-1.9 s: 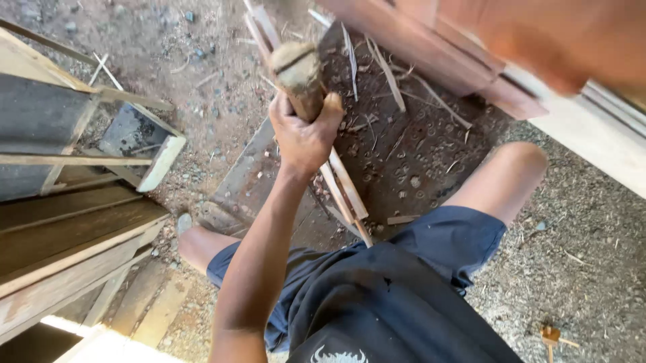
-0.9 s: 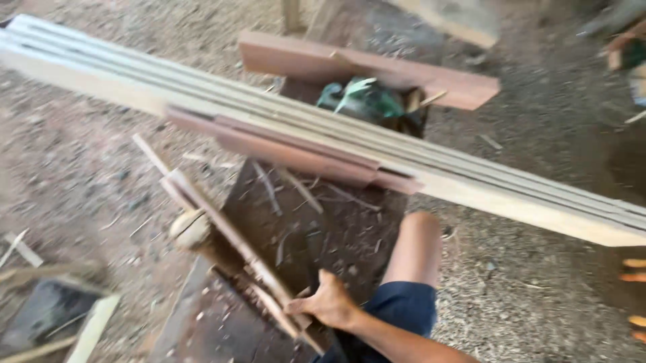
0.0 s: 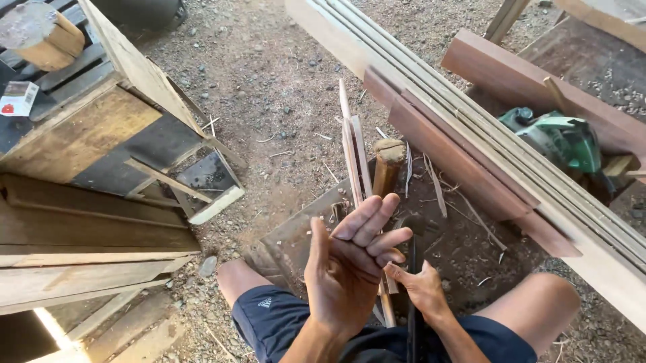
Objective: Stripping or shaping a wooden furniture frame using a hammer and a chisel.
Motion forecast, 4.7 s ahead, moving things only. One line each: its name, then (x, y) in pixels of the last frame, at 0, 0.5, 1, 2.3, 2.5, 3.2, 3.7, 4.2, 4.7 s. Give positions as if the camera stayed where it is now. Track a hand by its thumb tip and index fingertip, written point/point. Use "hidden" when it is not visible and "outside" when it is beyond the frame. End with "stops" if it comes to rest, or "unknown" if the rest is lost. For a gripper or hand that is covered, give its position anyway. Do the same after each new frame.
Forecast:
wooden-handled chisel: (386, 176) (386, 176) (357, 159) (353, 184) (357, 184) (359, 171) (361, 152) (360, 149) (359, 167)
black claw hammer: (414, 277) (414, 265) (409, 274) (411, 265) stops
grooved wooden frame piece: (363, 197) (367, 217) (365, 202) (365, 194) (365, 192) (364, 190) (366, 194) stops
left hand: (316, 219)/(376, 198) (418, 168)/(374, 126) (363, 126)/(355, 129) (340, 164)/(331, 164) (348, 161)/(342, 163) (342, 143)/(340, 151) (369, 140)/(367, 151) (369, 140)/(367, 150) (371, 158)/(366, 165)

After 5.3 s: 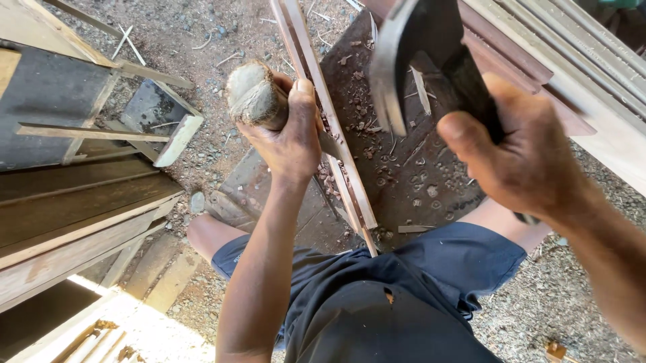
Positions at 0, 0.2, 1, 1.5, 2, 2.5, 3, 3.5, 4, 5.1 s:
wooden-handled chisel: (273, 111) (260, 99) (277, 109) (287, 107) (278, 96) (264, 103) (263, 95) (275, 116) (257, 63) (269, 94)
black claw hammer: (464, 86) (418, 50) (345, 82) outside (440, 18) (475, 146) (444, 101) (378, 180) (384, 186) (383, 174)
grooved wooden frame piece: (328, 121) (328, 121) (328, 121) (328, 121) (328, 121) (328, 121) (328, 121) (315, 156) (317, 136) (318, 122)
left hand: (303, 81)/(301, 94) (307, 79)/(287, 81) (306, 92)/(307, 98) (312, 91)/(308, 90) (307, 81)/(296, 81) (292, 91)/(277, 90) (287, 76)/(286, 83) (301, 110)/(301, 116) (284, 58)/(283, 62) (283, 67)/(284, 74)
right hand: (446, 133)/(461, 134) (425, 112)/(436, 84) (370, 130)/(433, 116) (352, 86)/(386, 63) (414, 91)/(442, 90) (427, 127)/(429, 137) (410, 144)/(417, 152) (343, 219)/(354, 208) (351, 212)/(366, 210) (346, 204)/(372, 199)

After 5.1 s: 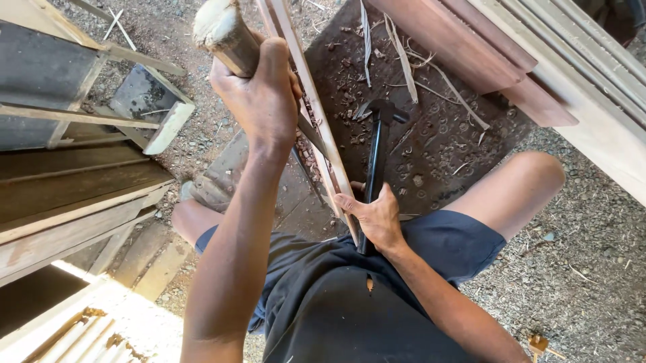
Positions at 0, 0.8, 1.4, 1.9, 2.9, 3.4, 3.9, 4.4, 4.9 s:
wooden-handled chisel: (257, 73) (252, 56) (265, 57) (268, 52) (256, 74) (197, 135) (228, 115) (244, 108) (252, 105)
black claw hammer: (376, 166) (541, 17) (553, 90) (443, 141) (367, 176) (375, 173) stops
grooved wooden frame piece: (311, 111) (316, 119) (316, 119) (316, 119) (302, 124) (304, 115) stops
left hand: (272, 44)/(274, 51) (282, 42)/(278, 55) (295, 46)/(292, 61) (296, 44)/(290, 56) (304, 42)/(303, 49) (169, 98)/(162, 100) (217, 78)/(216, 86) (223, 59)/(225, 77) (226, 51)/(232, 64)
right hand: (338, 196)/(365, 192) (473, 65)/(472, 67) (428, 107)/(456, 71) (434, 130)/(467, 113) (341, 203)/(346, 194) (348, 205)/(366, 202) (345, 205)/(359, 196) (346, 207)/(358, 198) (347, 206)/(355, 193)

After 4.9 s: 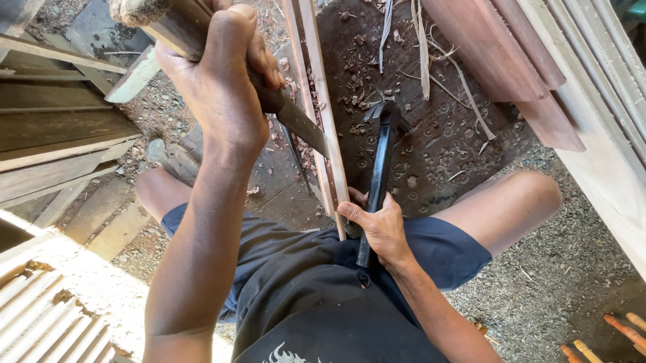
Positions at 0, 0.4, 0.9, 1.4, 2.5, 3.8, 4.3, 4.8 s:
wooden-handled chisel: (260, 89) (264, 88) (275, 88) (287, 86) (276, 47) (299, 50) (307, 111) (293, 81)
black claw hammer: (381, 173) (380, 175) (380, 174) (380, 176) (395, 163) hidden (469, 109) (438, 220)
grooved wooden frame piece: (317, 101) (316, 100) (319, 100) (321, 100) (331, 102) stops
left hand: (237, 12)/(242, 32) (243, 9)/(243, 30) (254, 7)/(253, 33) (274, 6)/(277, 32) (322, 33)/(313, 54) (334, 48)/(324, 56) (344, 115)/(342, 110) (298, 9)/(290, 15)
right hand: (343, 205)/(352, 190) (342, 207)/(353, 190) (343, 209)/(355, 192) (343, 209)/(356, 191) (373, 193)/(379, 195) (467, 172)/(486, 151) (425, 192)/(441, 201) (408, 241)/(415, 252)

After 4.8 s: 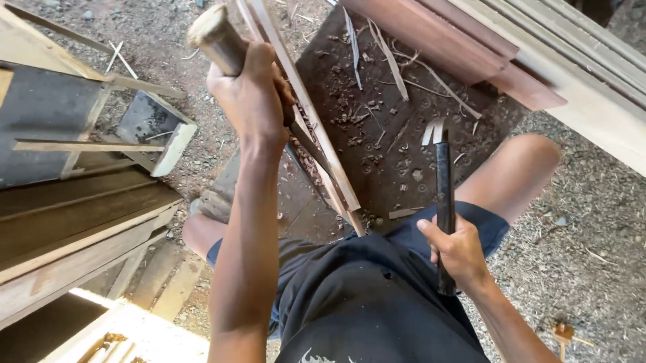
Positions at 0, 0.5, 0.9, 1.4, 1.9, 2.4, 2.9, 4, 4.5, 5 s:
wooden-handled chisel: (278, 101) (287, 113) (286, 116) (283, 133) (269, 156) (271, 161) (273, 129) (269, 156) (269, 135) (267, 122)
black claw hammer: (444, 197) (440, 198) (435, 196) (433, 193) (433, 193) (431, 194) (431, 195) (433, 190) (445, 143) (353, 103)
left hand: (267, 48)/(264, 55) (277, 63)/(272, 69) (285, 75)/(283, 85) (306, 109)/(303, 115) (268, 124)/(253, 123) (270, 130)/(256, 128) (264, 94)/(253, 93) (280, 127)/(268, 123) (285, 107)/(277, 109) (289, 101)/(290, 110)
right hand: (421, 223)/(431, 232) (418, 223)/(429, 232) (414, 225)/(424, 235) (413, 225)/(425, 236) (413, 225)/(425, 236) (412, 225)/(425, 236) (412, 226)/(424, 236) (414, 224)/(426, 234) (449, 202)/(444, 203) (418, 185)/(449, 164)

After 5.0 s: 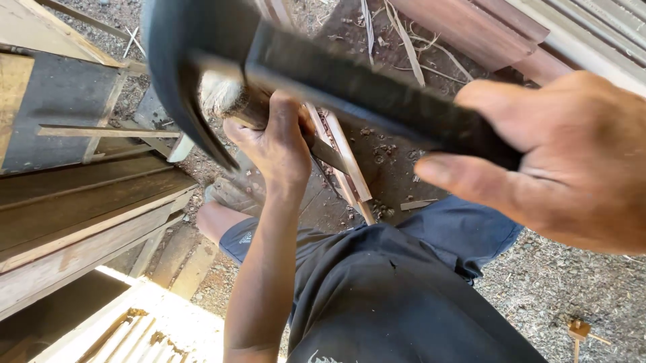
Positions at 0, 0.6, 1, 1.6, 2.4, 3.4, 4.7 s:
wooden-handled chisel: (262, 113) (268, 117) (274, 107) (272, 135) (281, 179) (276, 190) (326, 211)
black claw hammer: (348, 89) (340, 102) (319, 25) (324, 121) (429, 97) (398, 141) (388, 252)
left hand: (283, 89)/(285, 98) (288, 83)/(298, 97) (288, 83)/(296, 98) (289, 102)/(291, 103) (298, 151)/(285, 145) (296, 166)/(279, 147) (351, 189)/(345, 195)
right hand: (421, 175)/(455, 151) (422, 171)/(456, 154) (419, 158)/(439, 110) (431, 210)/(474, 188) (484, 197)/(490, 181) (467, 232)/(486, 204) (481, 297)/(500, 257)

